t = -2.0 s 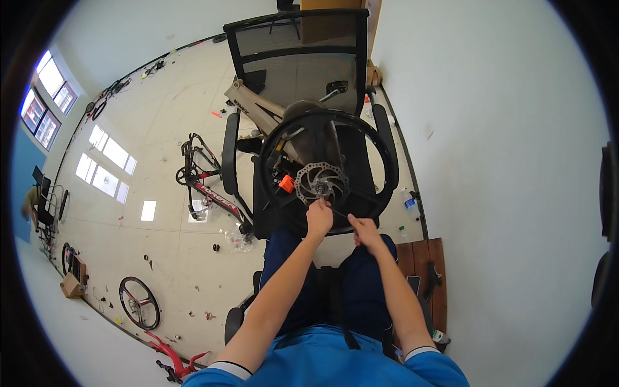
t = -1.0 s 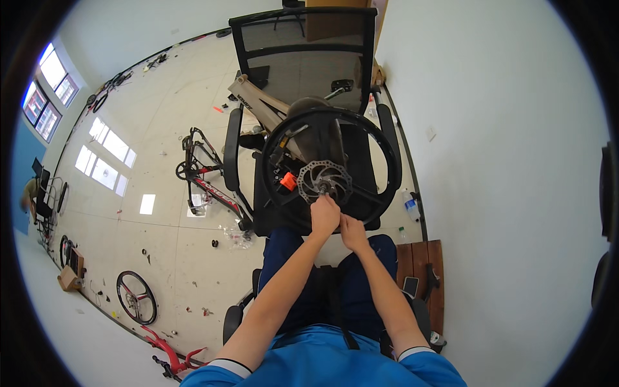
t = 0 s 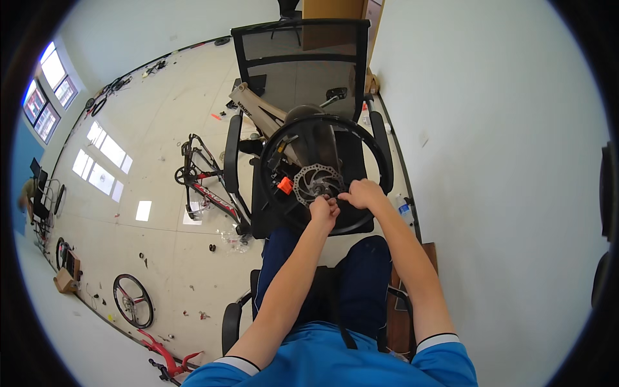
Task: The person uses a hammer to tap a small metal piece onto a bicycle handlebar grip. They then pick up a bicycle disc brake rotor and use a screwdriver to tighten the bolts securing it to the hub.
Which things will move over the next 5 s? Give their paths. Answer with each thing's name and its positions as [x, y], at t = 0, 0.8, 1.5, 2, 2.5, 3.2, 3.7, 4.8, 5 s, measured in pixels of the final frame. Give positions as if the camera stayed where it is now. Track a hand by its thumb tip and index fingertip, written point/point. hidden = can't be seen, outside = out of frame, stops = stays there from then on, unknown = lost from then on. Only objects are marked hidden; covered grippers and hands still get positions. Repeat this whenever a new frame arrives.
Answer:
thin metal hex key: [337, 197] [334, 196] [341, 207] [341, 212] [343, 213] [342, 181] [332, 204] [331, 206] [337, 203]
left hand: [324, 196]/[327, 195] [324, 198]/[326, 198] [324, 192]/[331, 200] [325, 193]/[330, 203] [327, 190]/[331, 199] [327, 189]/[327, 187] [321, 178]/[322, 188] [321, 185]/[314, 191] [323, 186]/[315, 192]
right hand: [338, 194]/[354, 197] [344, 189]/[351, 190] [356, 213]/[351, 213] [354, 219]/[348, 220] [352, 215]/[346, 219] [352, 173]/[354, 177] [339, 215]/[338, 216] [337, 217]/[334, 220] [347, 207]/[344, 210]

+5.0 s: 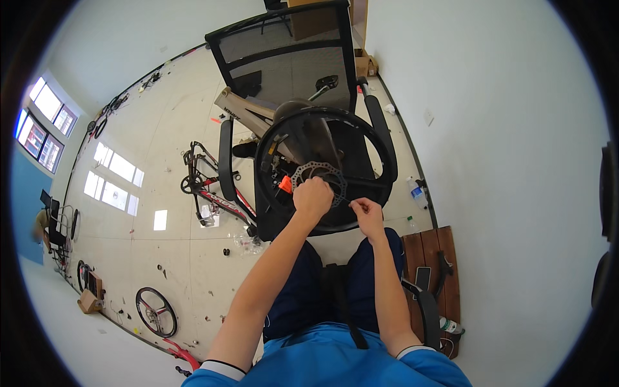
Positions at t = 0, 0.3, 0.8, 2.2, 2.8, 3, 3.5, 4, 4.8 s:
thin metal hex key: [340, 198] [344, 189] [341, 185] [322, 194] [328, 188] [331, 185] [321, 169] [317, 174] [327, 246]
left hand: [324, 182]/[317, 189] [325, 181]/[319, 191] [324, 180]/[319, 189] [308, 192]/[308, 186] [312, 191]/[311, 187] [314, 190]/[311, 190] [314, 188]/[311, 187] [305, 189]/[303, 187] [312, 243]/[311, 240]
right hand: [352, 202]/[349, 205] [356, 190]/[356, 192] [357, 187]/[357, 187] [341, 202]/[341, 201] [347, 192]/[349, 191] [350, 190]/[353, 188] [330, 161]/[333, 159] [334, 161]/[334, 160] [337, 253]/[341, 249]

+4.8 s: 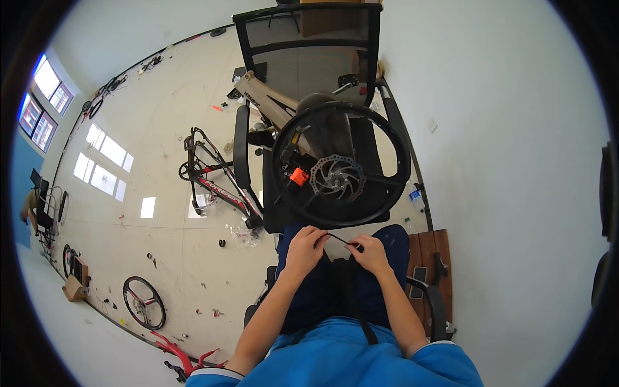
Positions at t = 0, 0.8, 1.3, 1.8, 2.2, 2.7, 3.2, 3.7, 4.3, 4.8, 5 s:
thin metal hex key: [340, 240] [319, 237] [319, 236] [345, 192] [336, 188] [331, 196] [332, 194] [329, 192] stops
left hand: [328, 236]/[326, 232] [329, 232]/[328, 227] [328, 232]/[328, 227] [341, 203]/[348, 191] [337, 185]/[332, 187] [335, 200]/[332, 195] [335, 198]/[333, 191] [329, 193]/[325, 192] [326, 196]/[323, 194] [333, 202]/[328, 199] [330, 197]/[324, 196]
right hand: [348, 247]/[351, 244] [349, 179]/[350, 176] [346, 180]/[346, 177] [344, 188]/[342, 177] [343, 185]/[341, 182] [337, 188]/[332, 188] [337, 184]/[332, 185] [337, 185]/[328, 186] [336, 185]/[326, 182] stops

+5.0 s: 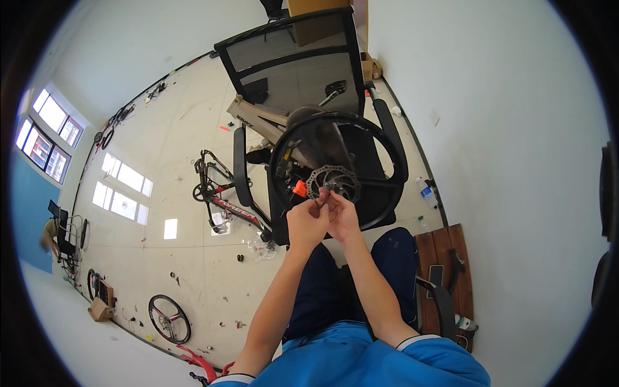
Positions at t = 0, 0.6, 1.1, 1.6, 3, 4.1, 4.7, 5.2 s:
thin metal hex key: [325, 200] [327, 203] [324, 201] [324, 201] [325, 254] [321, 250] [336, 215] [336, 209]
left hand: [326, 207]/[321, 206] [327, 207]/[326, 202] [322, 203]/[322, 197] [319, 201]/[315, 199] [317, 266]/[327, 267] [316, 266]/[324, 268] [337, 221]/[345, 225] [333, 211]/[344, 214]
right hand: [333, 189]/[326, 191] [334, 192]/[325, 195] [336, 190]/[330, 193] [337, 193]/[341, 189] [338, 189]/[337, 186] [365, 206]/[366, 201] [344, 201]/[338, 204] [341, 196]/[337, 200]

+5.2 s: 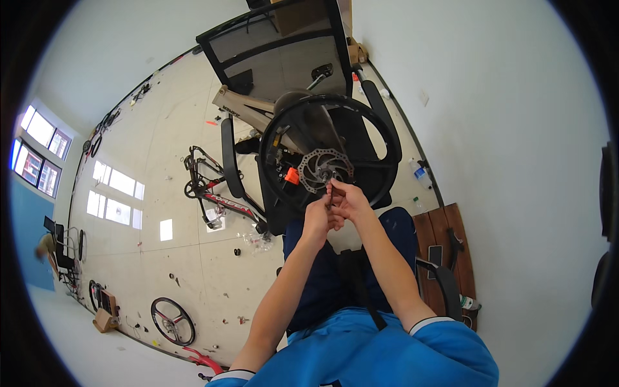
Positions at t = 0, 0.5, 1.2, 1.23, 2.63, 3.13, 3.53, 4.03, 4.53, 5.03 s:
left hand: [326, 196]/[337, 199] [320, 192]/[323, 194] [331, 201]/[330, 192] [330, 200]/[328, 192] [317, 195]/[315, 191] [322, 194]/[319, 189] [320, 195]/[319, 194] [336, 201]/[333, 195] [324, 197]/[330, 204] [329, 192]/[326, 187]

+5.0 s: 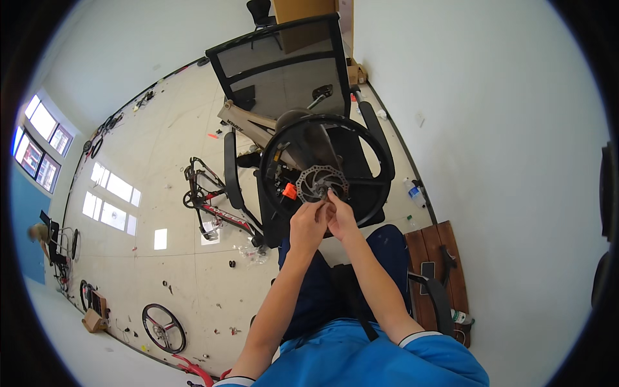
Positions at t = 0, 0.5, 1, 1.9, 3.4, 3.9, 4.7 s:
thin metal hex key: [326, 202] [324, 206] [314, 234] [314, 241] [350, 267] [345, 251] [326, 213]
left hand: [325, 207]/[322, 202] [326, 208]/[324, 212] [307, 240]/[309, 242] [309, 248]/[310, 251] [344, 206]/[341, 204] [339, 247]/[339, 251] [327, 226]/[328, 229]
right hand: [330, 192]/[327, 197] [328, 197]/[329, 194] [348, 202]/[351, 200] [329, 225]/[330, 226] [355, 265]/[350, 266] [345, 240]/[341, 242] [329, 204]/[325, 207]

